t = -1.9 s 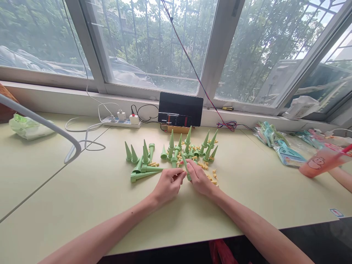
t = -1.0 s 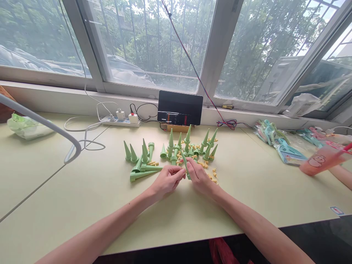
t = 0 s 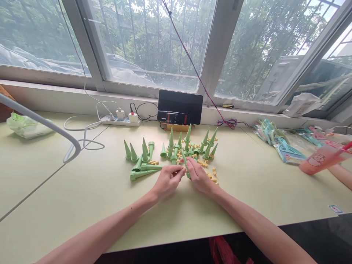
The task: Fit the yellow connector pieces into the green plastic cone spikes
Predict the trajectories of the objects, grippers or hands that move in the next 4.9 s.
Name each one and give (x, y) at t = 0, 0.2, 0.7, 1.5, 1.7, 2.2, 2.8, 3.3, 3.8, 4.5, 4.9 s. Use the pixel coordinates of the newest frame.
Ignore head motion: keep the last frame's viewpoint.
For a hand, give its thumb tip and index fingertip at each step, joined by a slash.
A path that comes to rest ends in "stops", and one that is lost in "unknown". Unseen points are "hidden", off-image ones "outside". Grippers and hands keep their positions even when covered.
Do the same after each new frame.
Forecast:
right hand: (187, 161)/(181, 166) (187, 162)/(181, 165) (187, 162)/(180, 165) (188, 161)/(181, 166) (187, 161)/(181, 166) (187, 161)/(180, 164) (187, 161)/(182, 166) (187, 160)/(183, 162) (186, 162)/(186, 166) (187, 162)/(185, 163) (188, 160)/(184, 158)

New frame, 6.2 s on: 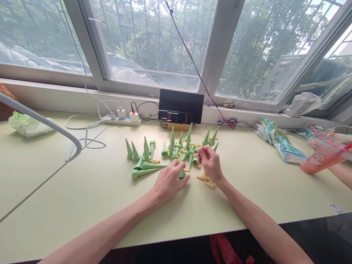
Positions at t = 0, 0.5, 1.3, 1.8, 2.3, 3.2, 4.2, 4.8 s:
yellow connector piece: hidden hidden hidden hidden (199, 165) (187, 163) stops
left hand: (187, 175)/(185, 170) (187, 170)/(185, 171) (184, 170)/(185, 171) stops
right hand: (200, 150)/(199, 153) (204, 147)/(212, 159) (201, 163)/(201, 162) (201, 166)/(200, 166) (201, 166)/(201, 167) (188, 169)/(187, 165) (188, 165)/(187, 166) (189, 163)/(189, 164)

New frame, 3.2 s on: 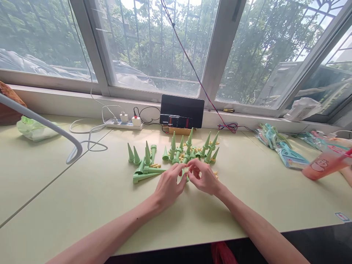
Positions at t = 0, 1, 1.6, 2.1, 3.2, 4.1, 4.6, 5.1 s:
green plastic cone spike: (185, 176) (184, 176) (184, 175) (183, 176) (183, 177) (180, 169) stops
left hand: (186, 174)/(188, 168) (184, 171)/(186, 174) (184, 172)/(185, 173) (187, 174)/(186, 175) (188, 180)/(190, 174) (183, 172)/(185, 163) stops
right hand: (189, 174)/(188, 170) (189, 170)/(188, 171) (190, 167)/(190, 169) (191, 166)/(191, 168) (191, 166)/(191, 168) (194, 162)/(193, 164) (193, 162)/(192, 164) (192, 164)/(190, 165)

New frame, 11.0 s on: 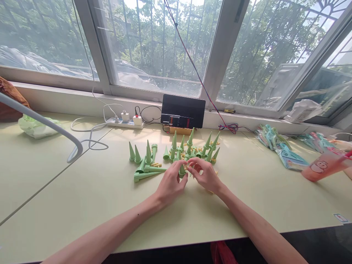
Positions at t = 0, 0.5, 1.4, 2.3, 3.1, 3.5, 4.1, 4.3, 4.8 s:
right hand: (188, 168)/(187, 164) (188, 168)/(188, 164) (190, 166)/(188, 164) (190, 167)/(188, 165) (189, 167)/(189, 171) (189, 166)/(190, 174) (188, 168)/(188, 168) (188, 168)/(188, 168) (188, 169)/(188, 171)

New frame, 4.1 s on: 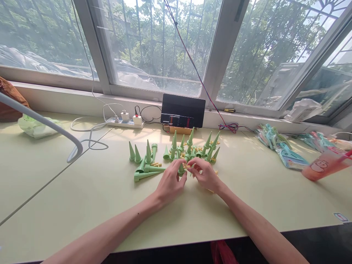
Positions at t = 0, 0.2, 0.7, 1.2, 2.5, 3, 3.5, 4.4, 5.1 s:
right hand: (188, 168)/(188, 168) (188, 168)/(188, 168) (188, 169)/(189, 171) (189, 169)/(191, 175) (188, 169)/(189, 171) (189, 168)/(191, 174) (189, 167)/(195, 176) (188, 170)/(188, 171) (188, 170)/(189, 174)

